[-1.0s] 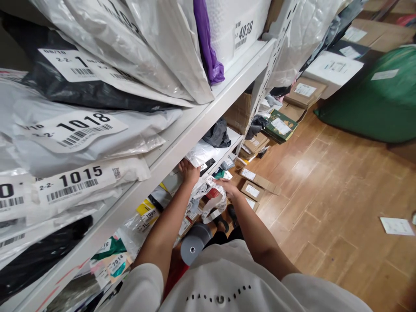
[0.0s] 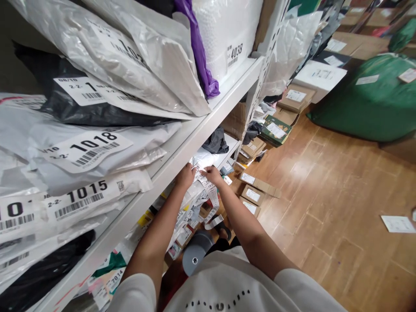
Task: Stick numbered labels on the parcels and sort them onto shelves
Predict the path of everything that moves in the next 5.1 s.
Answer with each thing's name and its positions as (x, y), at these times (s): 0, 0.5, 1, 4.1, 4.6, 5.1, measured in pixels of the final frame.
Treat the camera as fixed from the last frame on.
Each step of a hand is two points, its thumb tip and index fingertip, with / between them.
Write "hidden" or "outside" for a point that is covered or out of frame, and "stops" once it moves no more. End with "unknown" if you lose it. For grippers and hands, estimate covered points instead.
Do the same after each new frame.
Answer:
strip of numbered labels: (211, 191) (210, 193) (228, 190) hidden hidden hidden
left hand: (195, 168)/(194, 168) (197, 167)/(195, 168) (204, 165)/(194, 160) (186, 196)/(186, 179) (174, 209)/(172, 193) (175, 185)/(164, 178)
right hand: (198, 171)/(204, 175) (207, 172)/(211, 181) (228, 179)/(228, 185) unknown

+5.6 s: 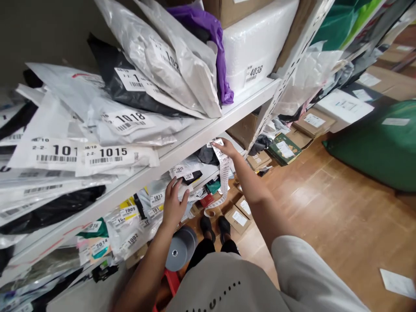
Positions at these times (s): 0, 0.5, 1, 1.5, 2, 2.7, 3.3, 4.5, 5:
strip of numbered labels: (224, 169) (226, 254) outside (240, 225) (246, 187) (222, 198) (222, 198) (211, 194) (206, 193)
dark gray plastic parcel: (208, 153) (210, 170) stops
left hand: (187, 192)/(183, 181) (223, 250)/(221, 235) outside (205, 240)/(206, 238) (212, 192)/(210, 189) (206, 192)/(208, 182) (204, 184)/(204, 185) (210, 190)/(206, 187) (204, 186)/(206, 185)
right hand: (214, 145)/(216, 142) (227, 248)/(222, 247) outside unknown

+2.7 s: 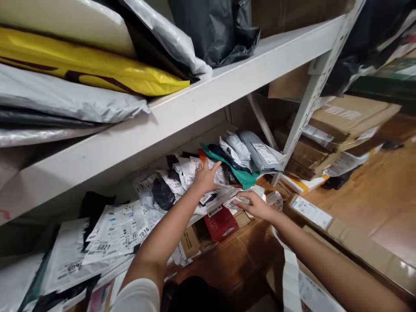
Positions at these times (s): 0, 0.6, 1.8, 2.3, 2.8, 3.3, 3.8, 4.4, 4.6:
strip of numbered labels: (260, 201) (258, 203) (227, 194) (214, 191) (216, 191) (226, 219) (233, 207) (231, 206) (229, 205)
white mailer with orange edge: (209, 167) (203, 173) (206, 176) (204, 168) (204, 168) (210, 174) (209, 175) (210, 168) (210, 168)
left hand: (216, 187)/(220, 162) (211, 169)/(211, 170) (223, 178)/(215, 177) (210, 172)/(216, 173) (213, 174)/(211, 174) (212, 176)/(211, 173) (218, 174)/(223, 174) (227, 176)/(222, 174) (227, 176)/(223, 173)
right hand: (234, 202)/(235, 206) (220, 203)/(221, 205) (228, 184)/(225, 187) (213, 176)/(214, 182) (210, 180)/(212, 184) (214, 194)/(213, 200) (228, 188)/(235, 197) (229, 178)/(232, 173) (229, 177)/(234, 172)

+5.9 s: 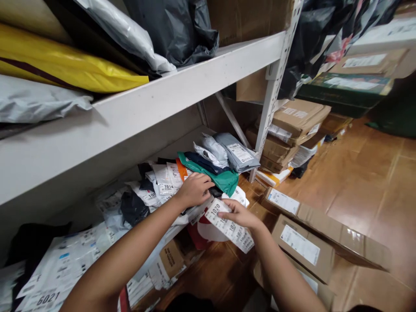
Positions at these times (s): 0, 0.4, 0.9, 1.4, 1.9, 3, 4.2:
strip of numbered labels: (229, 225) (232, 223) (226, 212) (229, 212) (225, 218) (251, 216) (238, 208)
left hand: (208, 189)/(212, 185) (209, 184)/(214, 181) (208, 185)/(216, 175) (211, 180)/(212, 182) (216, 183)/(212, 181) (221, 186)/(225, 186) (226, 181)/(220, 182)
right hand: (214, 223)/(213, 216) (226, 196)/(225, 198) (222, 183)/(221, 183) (224, 184)/(223, 185) (217, 182)/(216, 181) (240, 185)/(236, 185) (228, 183)/(228, 186)

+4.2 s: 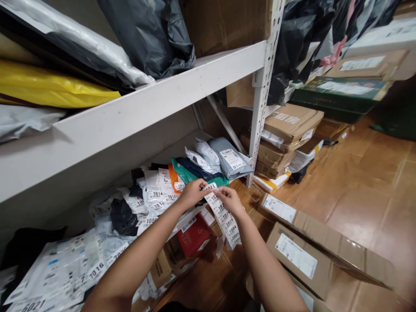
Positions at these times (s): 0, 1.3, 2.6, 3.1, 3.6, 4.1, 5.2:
strip of numbered labels: (224, 217) (222, 207) (218, 211) (224, 212) (226, 201) (215, 205) (221, 205)
green plastic mailer: (198, 179) (192, 183) (198, 192) stops
dark navy mailer: (196, 169) (196, 169) (187, 166) (187, 168) (199, 177) stops
left hand: (212, 189)/(207, 189) (202, 173)/(205, 175) (203, 177)/(204, 167) (201, 175)/(204, 167) (202, 169)/(205, 168) (194, 170)/(202, 169) (201, 165)/(199, 164)
right hand: (214, 191)/(215, 194) (212, 172)/(216, 176) (211, 185)/(217, 193) (212, 187)/(220, 193) (220, 178)/(220, 177) (211, 173)/(211, 175) (205, 172)/(209, 175)

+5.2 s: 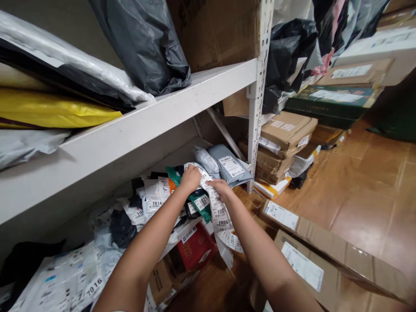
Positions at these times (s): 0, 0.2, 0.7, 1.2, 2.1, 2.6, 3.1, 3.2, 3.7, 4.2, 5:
strip of numbered labels: (220, 214) (227, 215) (242, 200) (229, 204) (222, 206) (234, 207) (272, 201) (273, 202) (281, 197) (281, 197) (253, 199)
small crumpled white mailer: (196, 174) (199, 175) (206, 176) (205, 177) (205, 177) (205, 177) (205, 177) (205, 177) (205, 177) (209, 176) (201, 171)
left hand: (200, 174)/(198, 173) (201, 174)/(200, 174) (211, 169)/(214, 170) (208, 169)/(211, 170) (211, 168)/(209, 168) (210, 166)/(210, 163) (211, 173)/(215, 166) (212, 171)/(216, 166) (214, 169)/(216, 169) (213, 169)/(220, 164) (236, 175)/(235, 175)
right hand: (204, 180)/(208, 183) (211, 180)/(215, 187) (243, 161)/(238, 161) (220, 169)/(218, 171) (212, 172)/(212, 177) (215, 178)/(222, 184) (243, 177)/(251, 183) (245, 178)/(250, 184) (262, 170)/(261, 177) (266, 172)/(265, 179) (243, 177)/(244, 182)

